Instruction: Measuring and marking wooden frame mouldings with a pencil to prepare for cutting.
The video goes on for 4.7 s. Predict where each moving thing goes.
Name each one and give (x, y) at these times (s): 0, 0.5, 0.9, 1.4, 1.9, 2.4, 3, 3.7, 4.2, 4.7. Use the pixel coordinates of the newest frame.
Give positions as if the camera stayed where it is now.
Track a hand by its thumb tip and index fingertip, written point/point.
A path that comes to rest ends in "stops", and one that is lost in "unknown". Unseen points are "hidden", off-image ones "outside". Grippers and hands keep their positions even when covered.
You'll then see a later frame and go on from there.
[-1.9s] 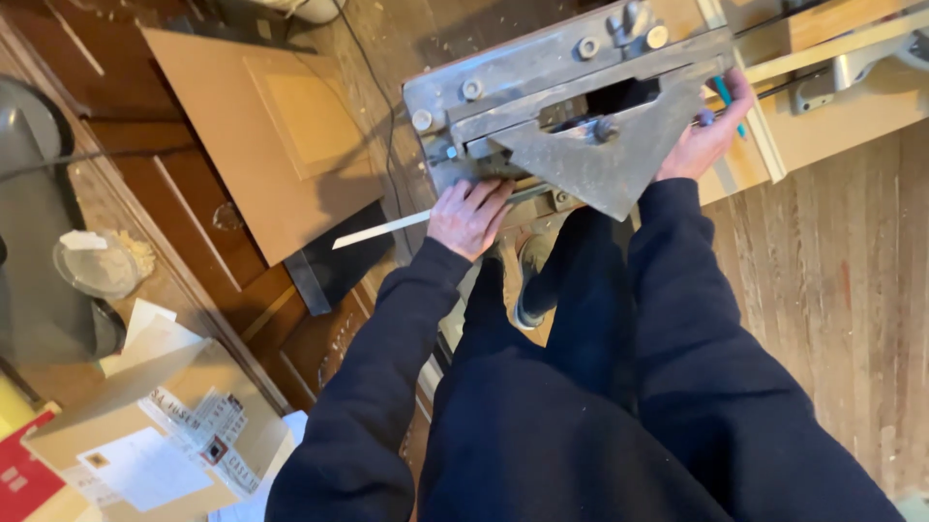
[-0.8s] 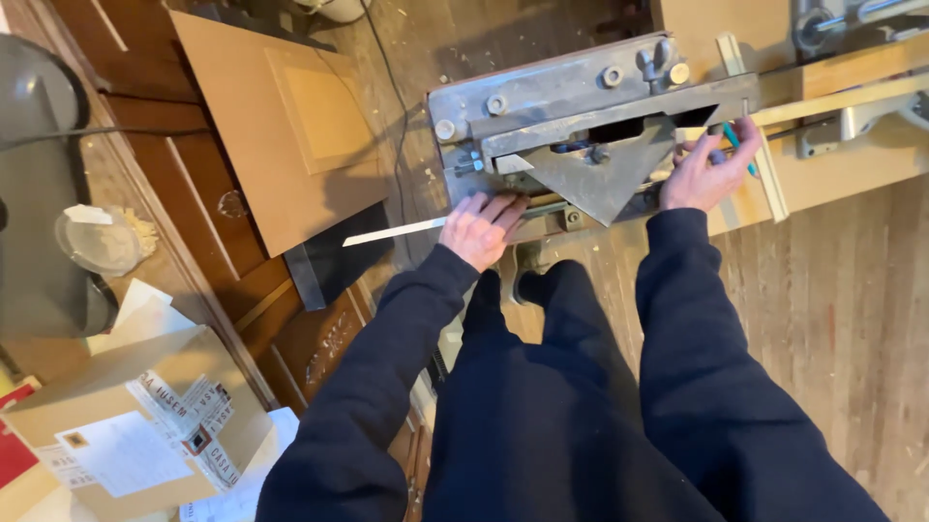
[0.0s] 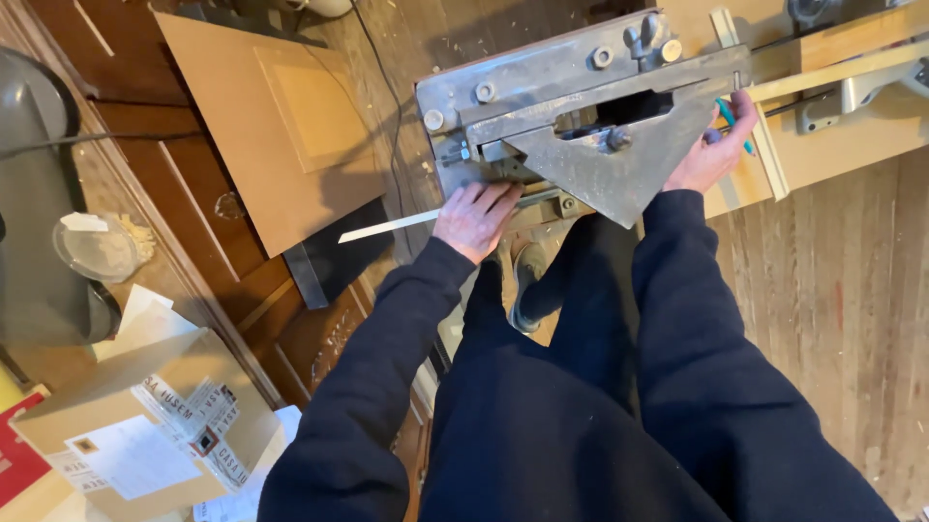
teal pencil: (732, 122) (737, 124) (737, 126) (737, 120) (737, 120) (747, 138) (730, 126) (750, 144) stops

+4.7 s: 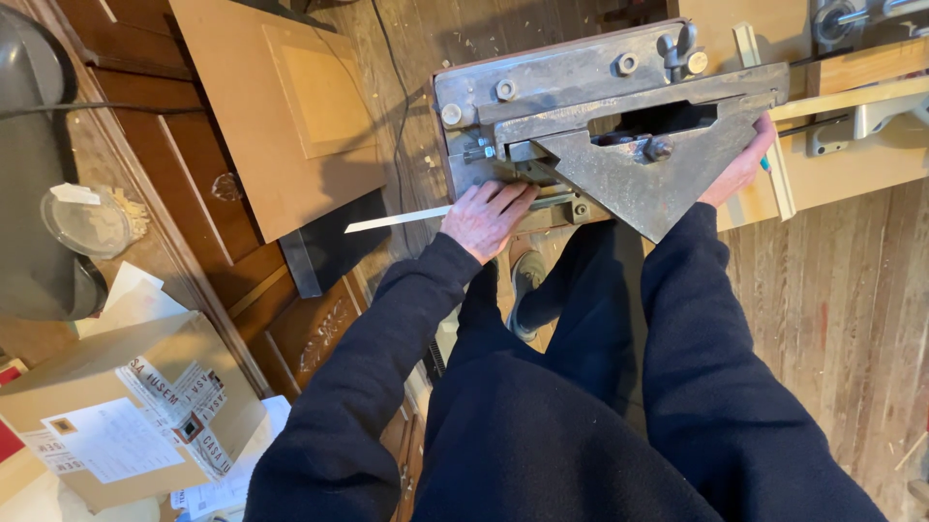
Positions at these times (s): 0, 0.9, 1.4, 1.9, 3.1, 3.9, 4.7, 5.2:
teal pencil: (764, 162) (743, 139) (752, 127) (783, 209) outside outside outside (910, 491)
short mitred wooden moulding: (427, 213) (425, 214) (426, 213) (424, 227) (791, 407) outside (856, 480) (760, 420)
short white moulding: (768, 123) (768, 123) (768, 123) (768, 123) outside outside outside outside
left hand: (512, 218)/(533, 188) (514, 217)/(529, 190) (521, 216)/(535, 187) (517, 221)/(515, 205) (765, 428)/(816, 393) outside (844, 498)/(895, 465) (791, 386)/(800, 321)
right hand: (721, 117)/(760, 107) (727, 126)/(750, 112) (733, 135)/(771, 120) (784, 190)/(829, 176) outside outside outside (910, 438)/outside

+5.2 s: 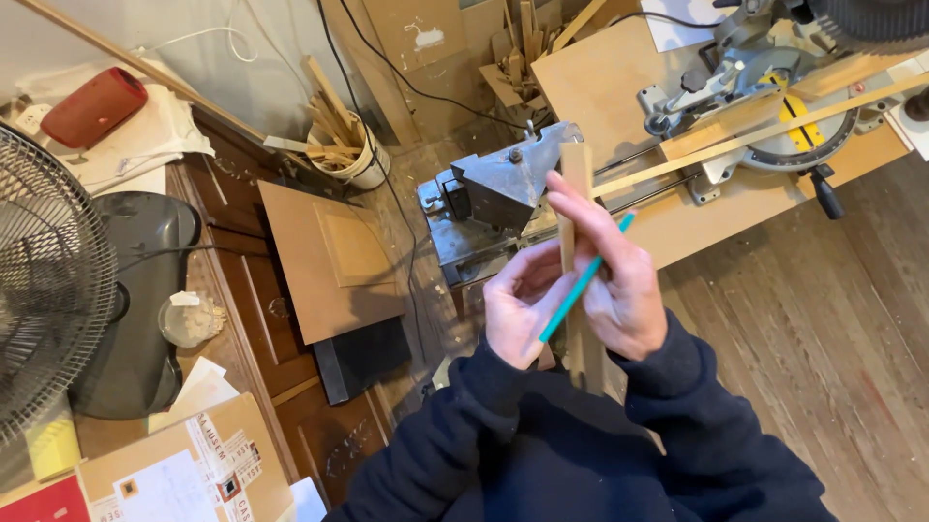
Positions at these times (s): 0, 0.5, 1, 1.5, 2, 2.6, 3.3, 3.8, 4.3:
teal pencil: (586, 277) (554, 280) (542, 284) (529, 284) (524, 285) (544, 334) (623, 362) (824, 393) (878, 378)
short mitred wooden moulding: (572, 312) (542, 237) (534, 242) (518, 265) (511, 259) (509, 269) (607, 292) (824, 320) (846, 327)
short white moulding: (579, 225) (548, 216) (551, 235) (531, 264) (519, 255) (510, 261) (615, 283) (672, 310) (651, 199)
left hand: (572, 280)/(563, 244) (557, 268)/(544, 237) (525, 263)/(528, 236) (507, 278)/(510, 252) (495, 271)/(498, 244) (498, 268)/(507, 236) (604, 295)/(607, 255) (672, 303)/(657, 300) (672, 224)/(639, 217)
right hand: (592, 261)/(558, 203) (528, 264)/(535, 196) (526, 279)/(529, 261) (515, 280)/(512, 267) (512, 280)/(510, 265) (519, 326)/(518, 301) (595, 351)/(603, 330) (792, 378)/(800, 360) (850, 372)/(849, 353)

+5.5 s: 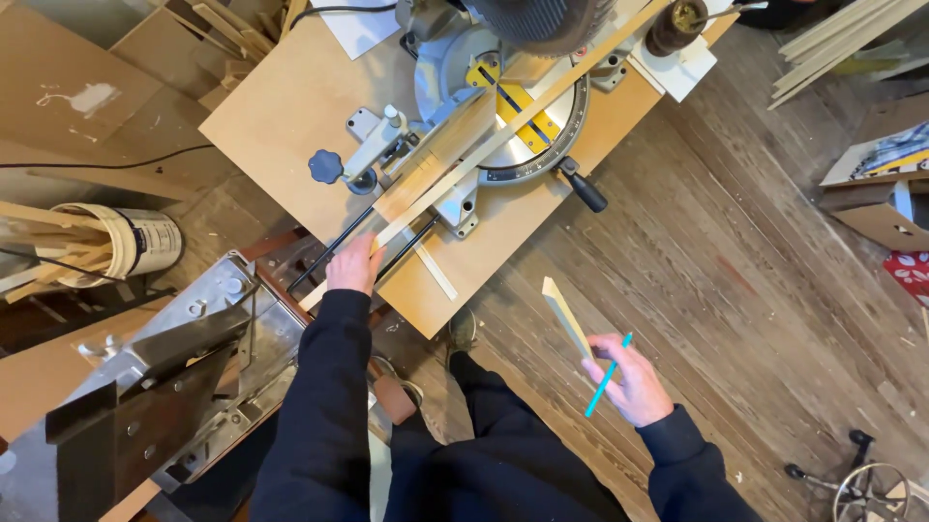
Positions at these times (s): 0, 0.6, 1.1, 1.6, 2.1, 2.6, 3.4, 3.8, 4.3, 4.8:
teal pencil: (608, 376) (608, 373) (639, 357) (715, 406) (536, 497) (478, 518) outside outside outside outside
short mitred wooden moulding: (569, 322) (562, 329) (616, 295) (722, 281) (440, 431) (404, 488) (371, 505) (341, 494) outside outside
long wooden moulding: (508, 130) (516, 138) (541, 162) (588, 294) (438, 462) (432, 475) outside (378, 509) (373, 500) (392, 493)
left hand: (383, 246)/(372, 234) (413, 244)/(399, 235) (418, 325)/(403, 310) outside/(312, 501) outside outside outside outside outside outside
right hand: (584, 366)/(587, 342) (585, 363)/(588, 340) (614, 344)/(619, 323) (681, 379)/(697, 357) (502, 493)/(498, 459) outside/(440, 500) outside/(418, 515) outside/(406, 516) outside outside

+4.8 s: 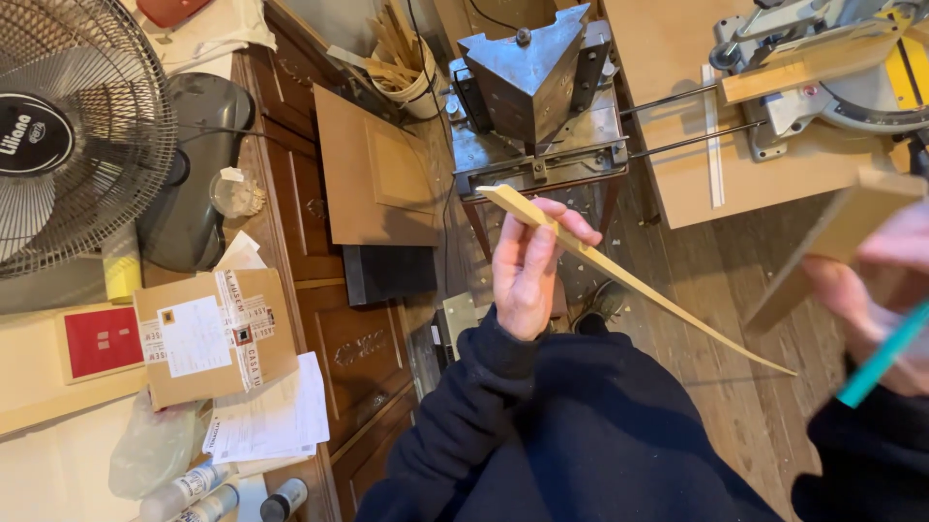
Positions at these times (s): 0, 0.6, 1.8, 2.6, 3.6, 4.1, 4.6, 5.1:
teal pencil: (885, 355) (662, 271) (637, 289) (645, 281) (646, 272) stops
short mitred wooden moulding: (820, 254) (587, 227) (545, 262) (543, 255) (542, 249) stops
long wooden moulding: (624, 280) (609, 235) (574, 251) (583, 245) (582, 238) stops
left hand: (546, 229)/(560, 209) (570, 230)/(575, 195) (558, 267)/(548, 196) (552, 252)/(537, 218) (557, 246)/(544, 231) stops
right hand: (816, 257)/(841, 229) (599, 240)/(606, 210) (573, 296)/(585, 251) (575, 271)/(584, 245) (574, 268)/(589, 242) (581, 265)/(586, 242) stops

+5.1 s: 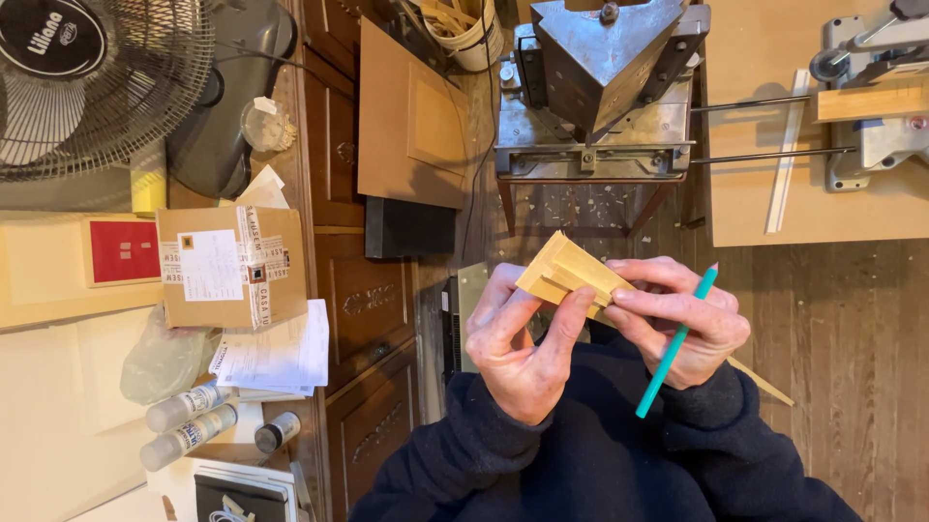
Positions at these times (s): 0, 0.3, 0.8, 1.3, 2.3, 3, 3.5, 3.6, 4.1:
teal pencil: (676, 341) (683, 337) (691, 329) (661, 332) (662, 346) (684, 341) (667, 338) stops
short mitred wooden moulding: (570, 284) (570, 285) (568, 283) (570, 282) (583, 291) (563, 283) (548, 254) stops
long wooden moulding: (615, 286) (614, 284) (611, 283) (614, 282) (627, 295) (658, 311) (651, 291) stops
left hand: (587, 292)/(573, 274) (586, 294)/(571, 275) (584, 291)/(570, 273) (582, 286)/(568, 269) (554, 318)/(552, 226) (565, 310)/(580, 249) (546, 254)/(541, 200) stops
right hand: (604, 309)/(620, 288) (611, 309)/(622, 289) (610, 308)/(617, 290) (583, 322)/(615, 289) (587, 320)/(621, 290) (616, 344)/(653, 292) (621, 318)/(652, 297) (623, 313)/(653, 297) (628, 310)/(659, 299)

